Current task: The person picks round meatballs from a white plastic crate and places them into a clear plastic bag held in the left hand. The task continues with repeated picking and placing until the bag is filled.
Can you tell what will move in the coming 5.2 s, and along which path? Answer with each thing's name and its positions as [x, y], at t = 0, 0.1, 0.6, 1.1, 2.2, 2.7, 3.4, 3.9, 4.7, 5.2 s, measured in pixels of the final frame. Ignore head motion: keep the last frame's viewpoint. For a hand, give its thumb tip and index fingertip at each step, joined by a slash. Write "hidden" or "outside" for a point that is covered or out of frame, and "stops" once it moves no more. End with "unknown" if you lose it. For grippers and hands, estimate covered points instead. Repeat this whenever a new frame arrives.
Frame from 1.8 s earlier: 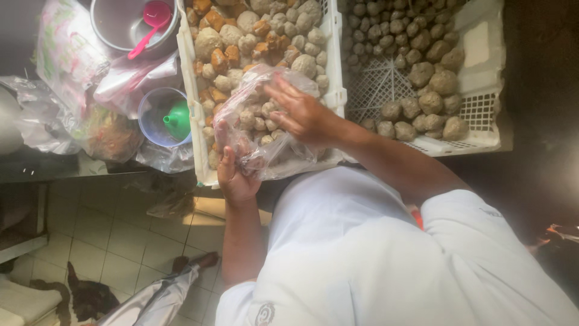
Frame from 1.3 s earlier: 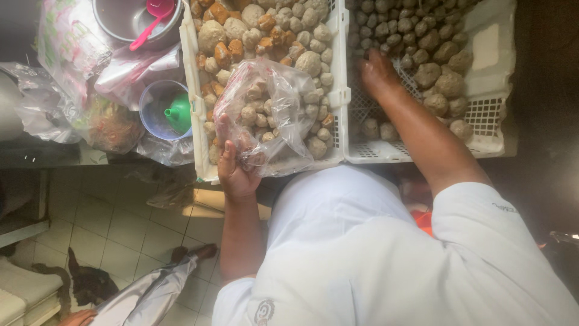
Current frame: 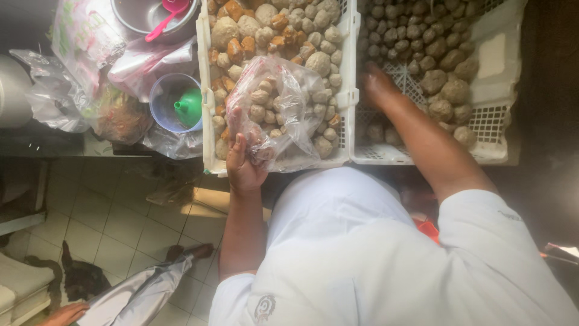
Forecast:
clear plastic bag: [275, 111] [274, 112] [270, 112] [274, 109] [279, 112] [288, 103] [288, 100] [285, 102] [277, 103] [273, 107]
left hand: [241, 136]/[240, 110] [240, 135]/[240, 108] [238, 131]/[237, 101] [242, 135]/[240, 106] [238, 135]/[236, 105] [243, 132]/[238, 103] [245, 126]/[243, 95] [241, 129]/[238, 100] [234, 127]/[233, 95] [231, 133]/[229, 101]
right hand: [364, 81]/[365, 69] [358, 83]/[358, 71] [344, 76]/[337, 84] [357, 62]/[359, 57] [300, 108]/[299, 92] [378, 69]/[376, 56] [336, 73]/[331, 70] [380, 76]/[379, 64] [345, 47]/[345, 45] [367, 61]/[366, 62]

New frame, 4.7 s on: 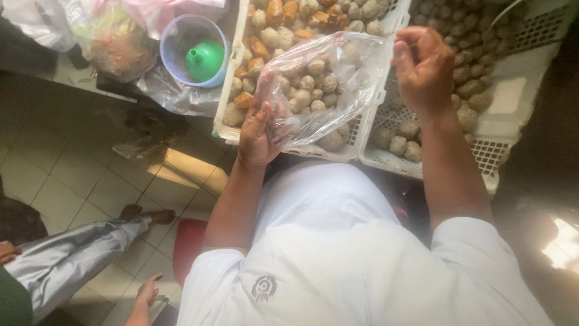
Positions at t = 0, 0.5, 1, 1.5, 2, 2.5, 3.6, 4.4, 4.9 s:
clear plastic bag: [318, 89] [312, 92] [309, 84] [311, 84] [319, 84] [317, 88] [315, 85] [307, 82] [308, 82]
small grey meatball: hidden hidden [412, 38] [408, 59] hidden hidden hidden hidden hidden
left hand: [268, 103]/[273, 68] [262, 108]/[266, 73] [259, 109]/[260, 76] [263, 108]/[260, 79] [276, 109]/[280, 76] [267, 113]/[272, 80] [265, 107]/[268, 73] [262, 103]/[262, 70] [267, 106]/[268, 71]
right hand: [397, 48]/[395, 46] [404, 68]/[403, 68] [404, 34]/[406, 30] [402, 60]/[403, 57] [322, 107]/[310, 92] [396, 81]/[401, 72] [372, 63]/[371, 61] [392, 74]/[392, 59] [364, 52]/[362, 41]

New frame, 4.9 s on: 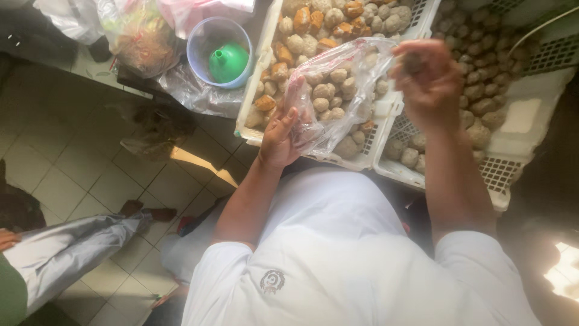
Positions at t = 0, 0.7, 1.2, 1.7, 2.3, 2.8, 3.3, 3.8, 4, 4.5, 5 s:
clear plastic bag: [337, 93] [343, 94] [345, 93] [344, 89] [343, 89] [330, 96] [331, 93] [326, 98] [329, 96] [334, 87] [332, 88]
left hand: [296, 111]/[299, 78] [301, 121]/[294, 78] [302, 114]/[293, 72] [310, 118]/[304, 74] [307, 117]/[302, 73] [300, 126]/[294, 74] [297, 126]/[289, 76] [293, 129]/[287, 78] [299, 123]/[292, 75] [301, 117]/[293, 69] [298, 119]/[291, 68]
right hand: [395, 71]/[394, 60] [445, 88]/[453, 75] [448, 75]/[452, 75] [358, 108]/[356, 99] [429, 96]/[433, 92] [381, 85]/[377, 72] [418, 86]/[420, 77] [413, 68]/[407, 74] [340, 100]/[335, 83] [427, 92]/[427, 81] [395, 73]/[393, 65]

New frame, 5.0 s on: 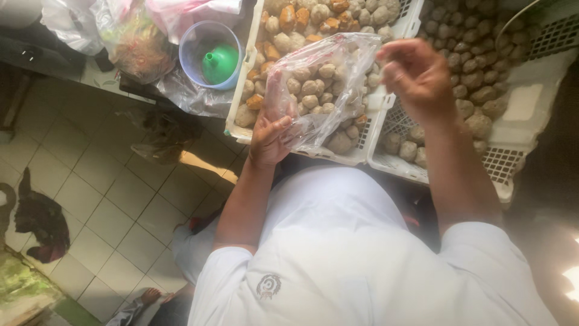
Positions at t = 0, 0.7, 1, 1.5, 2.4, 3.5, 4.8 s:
left hand: [287, 123]/[277, 72] [287, 124]/[278, 77] [291, 126]/[280, 74] [294, 126]/[283, 73] [293, 127]/[281, 76] [301, 125]/[291, 81] [300, 128]/[291, 83]
right hand: [383, 68]/[381, 61] [438, 86]/[439, 74] [421, 79]/[423, 73] [341, 96]/[335, 85] [417, 64]/[421, 55] [416, 68]/[417, 61] [432, 46]/[428, 48]

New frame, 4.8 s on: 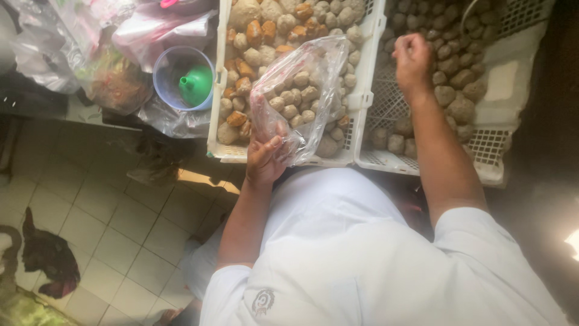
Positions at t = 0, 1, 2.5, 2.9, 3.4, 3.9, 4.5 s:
right hand: [399, 42]/[396, 44] [394, 42]/[402, 27] [402, 54]/[407, 45] [381, 47]/[379, 41] [392, 62]/[393, 56] [384, 79]/[387, 63] [381, 67]/[382, 60]

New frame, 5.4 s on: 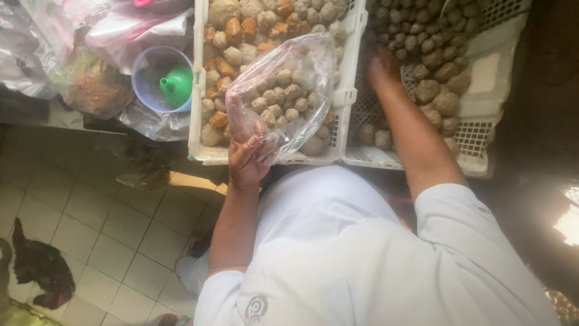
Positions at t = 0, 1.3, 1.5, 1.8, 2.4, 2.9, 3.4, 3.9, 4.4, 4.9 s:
small grey meatball: hidden hidden hidden hidden hidden hidden hidden [373, 42] [383, 39] [403, 55]
right hand: [370, 53]/[367, 52] [394, 61]/[394, 55] [391, 53]/[390, 48] [345, 62]/[346, 56] [349, 67]/[349, 60] [380, 72]/[385, 56] [377, 64]/[377, 55] [380, 28]/[379, 29] [390, 28]/[388, 26] [395, 56]/[401, 46]

